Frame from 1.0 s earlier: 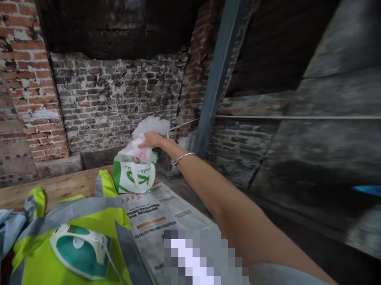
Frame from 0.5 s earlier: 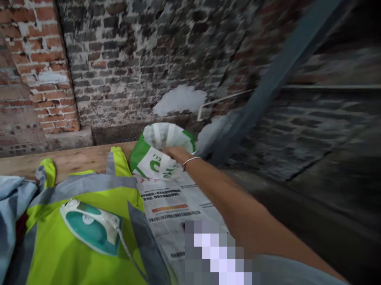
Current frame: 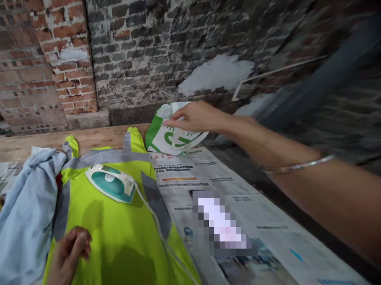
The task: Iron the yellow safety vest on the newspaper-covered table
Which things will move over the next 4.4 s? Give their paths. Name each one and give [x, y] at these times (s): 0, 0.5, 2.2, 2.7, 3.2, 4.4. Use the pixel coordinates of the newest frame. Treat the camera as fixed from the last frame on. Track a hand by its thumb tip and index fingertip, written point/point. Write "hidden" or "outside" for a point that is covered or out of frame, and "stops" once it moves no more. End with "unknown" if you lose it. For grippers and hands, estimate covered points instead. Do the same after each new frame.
white and teal iron: [111, 183] [108, 185] [113, 197] [114, 209] [114, 174] [106, 180]
left hand: [87, 231]/[88, 244] outside/[121, 277] unknown
right hand: [160, 126]/[166, 127] [102, 177]/[107, 168] [108, 194]/[113, 184] [105, 200]/[112, 191] [106, 170]/[112, 161] [103, 172]/[103, 168]

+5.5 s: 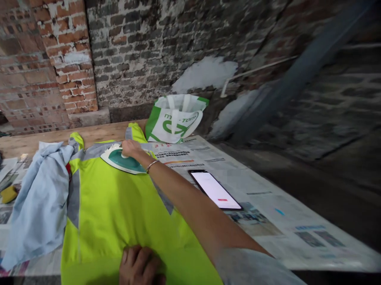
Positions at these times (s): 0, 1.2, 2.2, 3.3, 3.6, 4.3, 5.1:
white and teal iron: [124, 159] [124, 162] [116, 166] [125, 163] [126, 159] [127, 204] [118, 185]
right hand: [125, 152]/[123, 149] [124, 155]/[123, 151] [115, 155]/[113, 154] [126, 157]/[123, 153] [127, 154]/[124, 149] [128, 192]/[124, 187] [118, 177]/[115, 173]

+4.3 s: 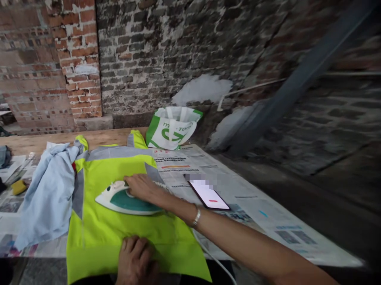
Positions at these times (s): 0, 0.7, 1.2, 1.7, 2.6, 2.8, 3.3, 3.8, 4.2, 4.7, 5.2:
white and teal iron: [129, 199] [120, 183] [127, 195] [129, 159] [123, 181] [120, 165] [128, 200] [126, 182] [126, 159] [136, 210] [126, 173]
right hand: [130, 188]/[126, 185] [121, 176]/[118, 173] [127, 184]/[124, 180] [129, 154]/[127, 150] [124, 170]/[122, 167] [120, 156]/[119, 154] [127, 190]/[124, 188] [127, 172]/[123, 170] [128, 154]/[125, 149] [137, 197]/[134, 195] [127, 164]/[125, 162]

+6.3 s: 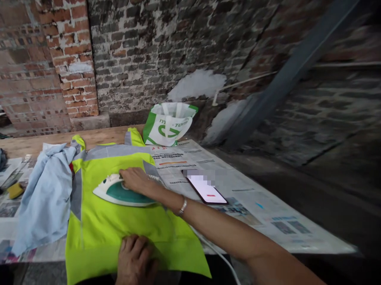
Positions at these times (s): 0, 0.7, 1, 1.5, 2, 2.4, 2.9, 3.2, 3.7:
white and teal iron: [125, 192] [123, 181] [132, 211] [125, 163] [131, 187] [130, 203] [121, 163] [127, 185] [128, 190]
right hand: [125, 180]/[121, 177] [124, 174]/[121, 172] [132, 197]/[128, 194] [126, 156]/[124, 152] [131, 179]/[129, 177] [130, 191]/[126, 187] [122, 155]/[120, 152] [127, 178]/[125, 174] [128, 179]/[125, 175]

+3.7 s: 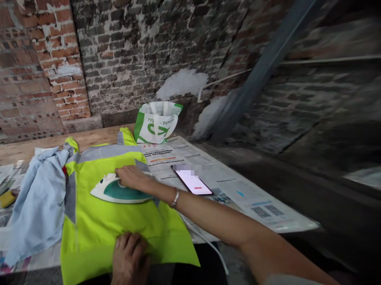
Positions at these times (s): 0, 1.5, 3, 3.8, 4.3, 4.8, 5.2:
white and teal iron: [121, 190] [112, 162] hidden [120, 163] [125, 214] [115, 168] [121, 189]
left hand: [142, 249]/[147, 243] [105, 220]/[105, 210] [81, 191]/[81, 185] [82, 197]/[84, 190] stops
right hand: [120, 179]/[117, 176] [107, 161]/[107, 154] unknown

